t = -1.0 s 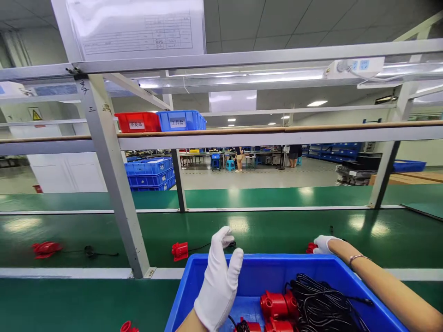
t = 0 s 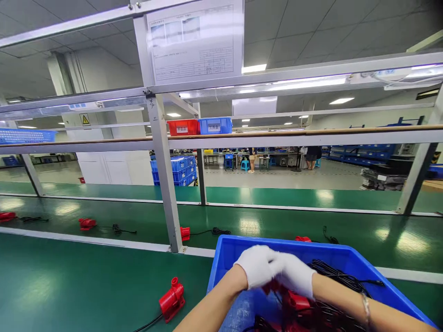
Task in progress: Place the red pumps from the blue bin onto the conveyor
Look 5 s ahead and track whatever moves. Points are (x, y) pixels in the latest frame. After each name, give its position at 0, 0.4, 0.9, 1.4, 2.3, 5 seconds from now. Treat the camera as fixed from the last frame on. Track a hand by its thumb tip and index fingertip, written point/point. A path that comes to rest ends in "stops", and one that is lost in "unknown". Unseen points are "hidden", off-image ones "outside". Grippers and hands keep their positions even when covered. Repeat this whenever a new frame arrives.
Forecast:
red pump with black cord: (273, 285) (279, 249) (269, 257) (288, 254) (329, 218) (285, 242)
left hand: (286, 264)/(276, 267) (264, 226)/(290, 245) (253, 220)/(290, 257) (303, 273)/(282, 242) (302, 307)/(293, 284) (276, 246)/(274, 245)

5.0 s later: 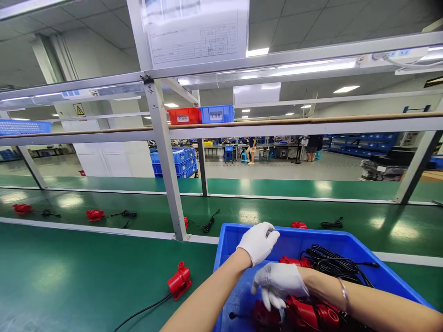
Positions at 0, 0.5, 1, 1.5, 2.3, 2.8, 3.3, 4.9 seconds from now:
red pump with black cord: (267, 314) (257, 303) (282, 242) (276, 251) (298, 239) (378, 156) (350, 230) hidden
left hand: (278, 233)/(276, 232) (277, 232)/(275, 235) (267, 216)/(290, 232) (270, 220)/(298, 239) (245, 211)/(251, 202) (245, 205)/(251, 206) (250, 205)/(251, 210) (282, 222)/(298, 237)
right hand: (256, 288)/(258, 295) (264, 305)/(261, 301) (294, 223)/(293, 231) (305, 242)/(304, 257) (314, 255)/(299, 243) (374, 165)/(386, 168) (345, 217)/(350, 217) (301, 220)/(302, 234)

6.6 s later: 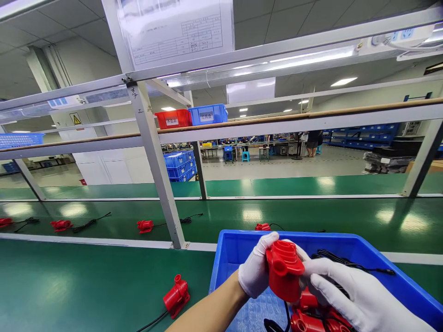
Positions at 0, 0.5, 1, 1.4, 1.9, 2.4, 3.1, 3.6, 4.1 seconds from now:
red pump with black cord: (284, 269) (295, 260) (320, 258) hidden (304, 250) (302, 248) (294, 246) (307, 200) (312, 183)
left hand: (275, 232)/(303, 260) (275, 229)/(297, 253) (332, 310)/(286, 235) (300, 261)/(299, 254) (307, 327)/(289, 320) outside/(285, 316) outside/(295, 313) outside/(293, 314) (297, 326)/(293, 318)
right hand: (311, 279)/(294, 272) (314, 275)/(316, 296) (318, 271)/(311, 281) (323, 297)/(300, 276) (307, 236)/(307, 275) (306, 234)/(307, 273) (304, 235)/(308, 268) unknown

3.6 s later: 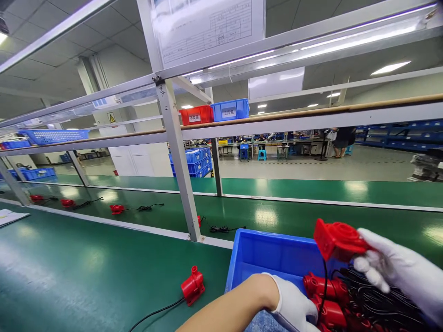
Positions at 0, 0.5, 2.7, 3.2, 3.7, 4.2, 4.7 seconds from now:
red pump with black cord: (341, 212) (347, 186) (154, 216) stops
red pump with black cord: hidden hidden hidden (293, 295) (316, 263) (293, 255) (320, 269)
left hand: outside/(317, 329) outside/(316, 331) (310, 247)/(315, 257) (294, 228)/(299, 237) (307, 238)/(315, 246) (280, 221)/(312, 236) (300, 238)/(312, 233)

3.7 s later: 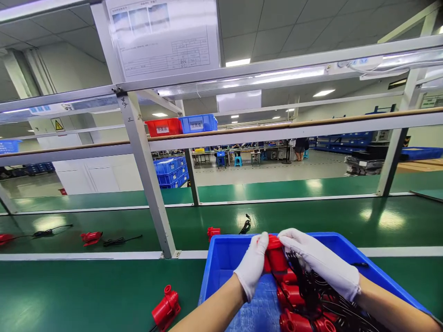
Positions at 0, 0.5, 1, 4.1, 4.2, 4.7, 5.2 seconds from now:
red pump with black cord: (275, 255) (254, 251) (273, 256) (208, 232) stops
red pump with black cord: hidden hidden hidden (279, 261) (281, 258) (265, 263) (245, 243)
left hand: (267, 234)/(275, 240) (245, 222)/(269, 231) (257, 234)/(269, 228) (258, 227)/(274, 239) (263, 230)/(285, 243) (254, 230)/(283, 248) (230, 218)/(253, 227)
right hand: (280, 236)/(278, 245) (283, 257)/(281, 268) (288, 263)/(295, 290) (280, 251)/(281, 249) (283, 244)/(284, 241) (295, 248)/(286, 246) (295, 254)/(289, 256)

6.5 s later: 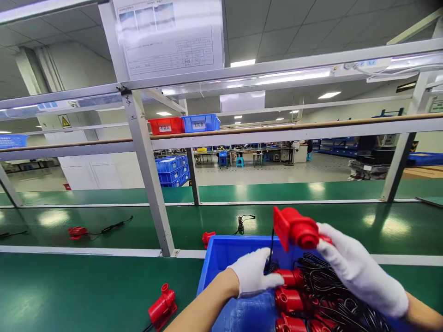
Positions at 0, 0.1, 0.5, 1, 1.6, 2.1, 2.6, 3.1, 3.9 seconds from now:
red pump with black cord: (296, 230) (311, 199) (337, 169) (314, 229) stops
red pump with black cord: (289, 279) (289, 279) (289, 279) (289, 279) (284, 293) (259, 227) (247, 242) (261, 248) (271, 245)
left hand: (290, 285)/(280, 256) (291, 322)/(284, 290) (271, 315)/(281, 313) unknown
right hand: (314, 242)/(300, 235) (326, 205)/(319, 209) (341, 176)/(347, 180) (322, 223)/(328, 222) (276, 284)/(279, 278) (260, 212)/(262, 215) (276, 246)/(272, 248) (274, 267)/(281, 274) (291, 261)/(287, 274)

